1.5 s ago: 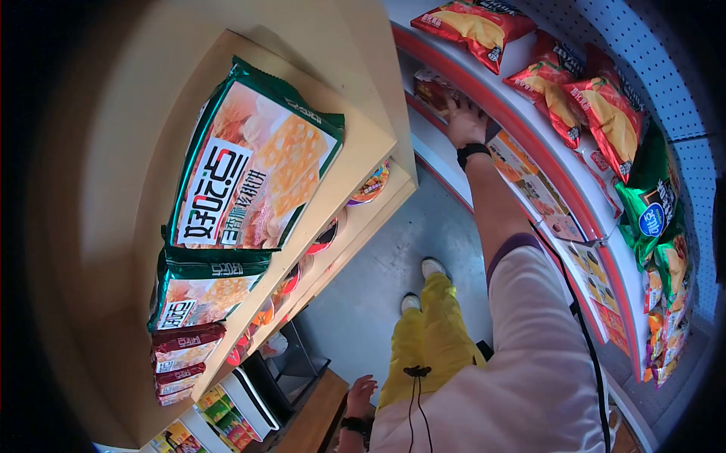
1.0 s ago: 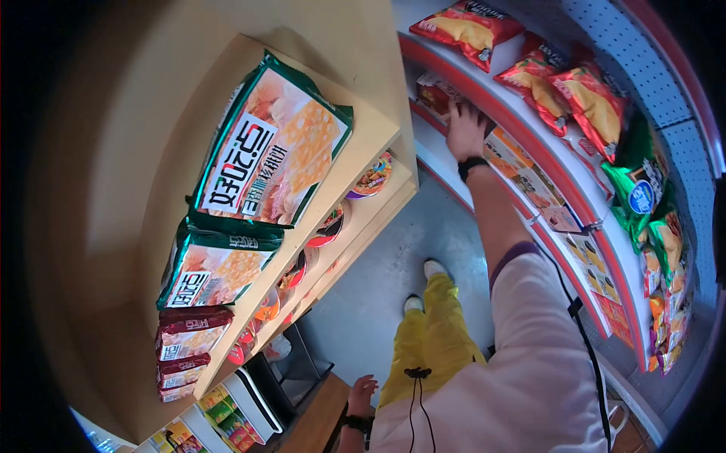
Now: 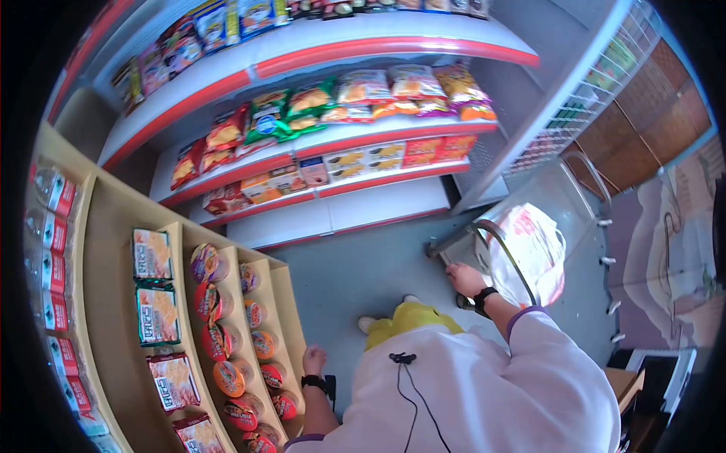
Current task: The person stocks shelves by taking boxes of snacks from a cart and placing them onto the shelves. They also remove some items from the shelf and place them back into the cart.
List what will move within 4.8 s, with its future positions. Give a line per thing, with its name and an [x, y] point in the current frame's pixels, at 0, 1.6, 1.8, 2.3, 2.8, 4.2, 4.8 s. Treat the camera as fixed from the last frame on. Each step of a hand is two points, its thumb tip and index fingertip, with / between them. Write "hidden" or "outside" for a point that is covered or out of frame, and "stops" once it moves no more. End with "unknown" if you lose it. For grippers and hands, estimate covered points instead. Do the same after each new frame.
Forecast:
metal platform cart: [539, 226] [573, 255] [578, 254] [585, 241] stops
left hand: [320, 349]/[320, 347] [468, 435]/[469, 436] [473, 435]/[471, 435] [477, 407]/[475, 407] [497, 407]/[495, 407] [510, 407]/[506, 406] [505, 404]/[500, 405]
right hand: [453, 276]/[451, 273] [528, 291]/[532, 280] [529, 293]/[533, 282] [530, 294]/[532, 280] [528, 294]/[528, 279] stops

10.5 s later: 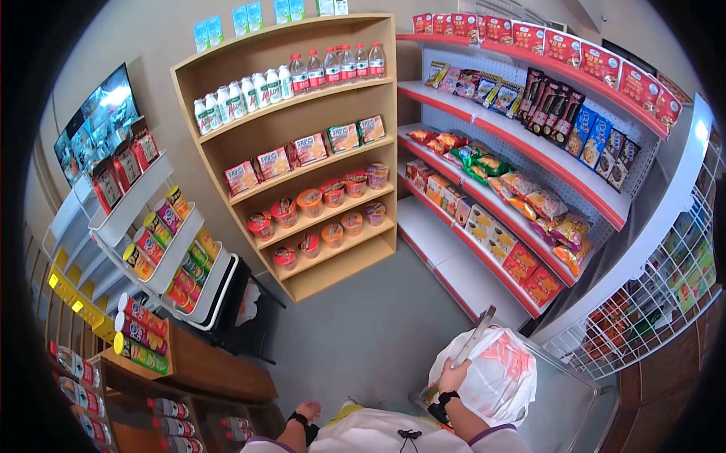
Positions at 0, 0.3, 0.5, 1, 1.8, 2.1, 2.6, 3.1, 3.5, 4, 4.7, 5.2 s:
metal platform cart: [533, 399] [537, 400] [537, 397] [531, 399] [531, 401] [532, 400] [543, 392] [498, 380] [505, 386] [509, 394] [530, 403] [530, 403]
left hand: [320, 408]/[320, 406] [322, 404]/[321, 404] [321, 403]/[321, 404] [319, 407]/[318, 404] [316, 406]/[319, 409] [317, 407]/[319, 410] [316, 422]/[315, 420] [317, 433]/[316, 433] [311, 448]/[311, 448] [305, 438]/[302, 437] [329, 361]/[330, 354] unknown
right hand: [449, 359]/[464, 359] [450, 359]/[465, 359] [450, 359]/[464, 359] [450, 360]/[465, 360] [450, 359]/[465, 360] [450, 359]/[465, 360] [447, 360]/[462, 359] [450, 358]/[461, 357] [447, 359]/[459, 359] [447, 360]/[459, 360] [464, 397]/[467, 391] unknown

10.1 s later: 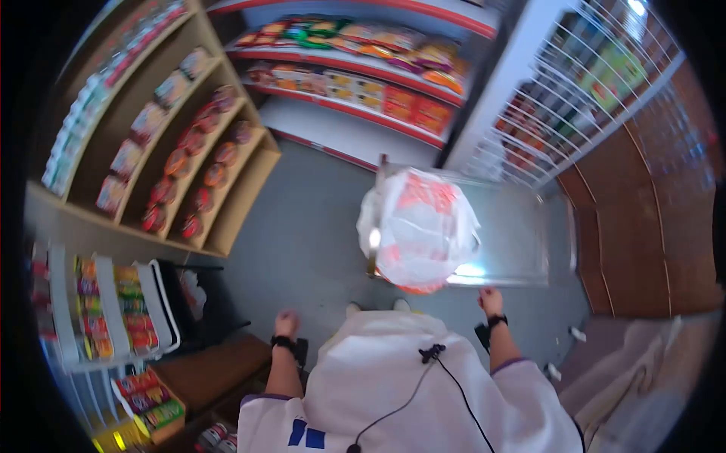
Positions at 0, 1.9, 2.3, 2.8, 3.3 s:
metal platform cart: [474, 230] [474, 230] [474, 230] [434, 241] [417, 219]
left hand: [293, 312]/[295, 311] [334, 347]/[331, 344] [319, 343]/[316, 340] [261, 365]/[261, 363] [231, 305]/[232, 303]
right hand: [480, 290]/[480, 294] [573, 278]/[576, 280] [432, 252]/[433, 240] [361, 238]/[371, 236] [339, 230]/[351, 229]

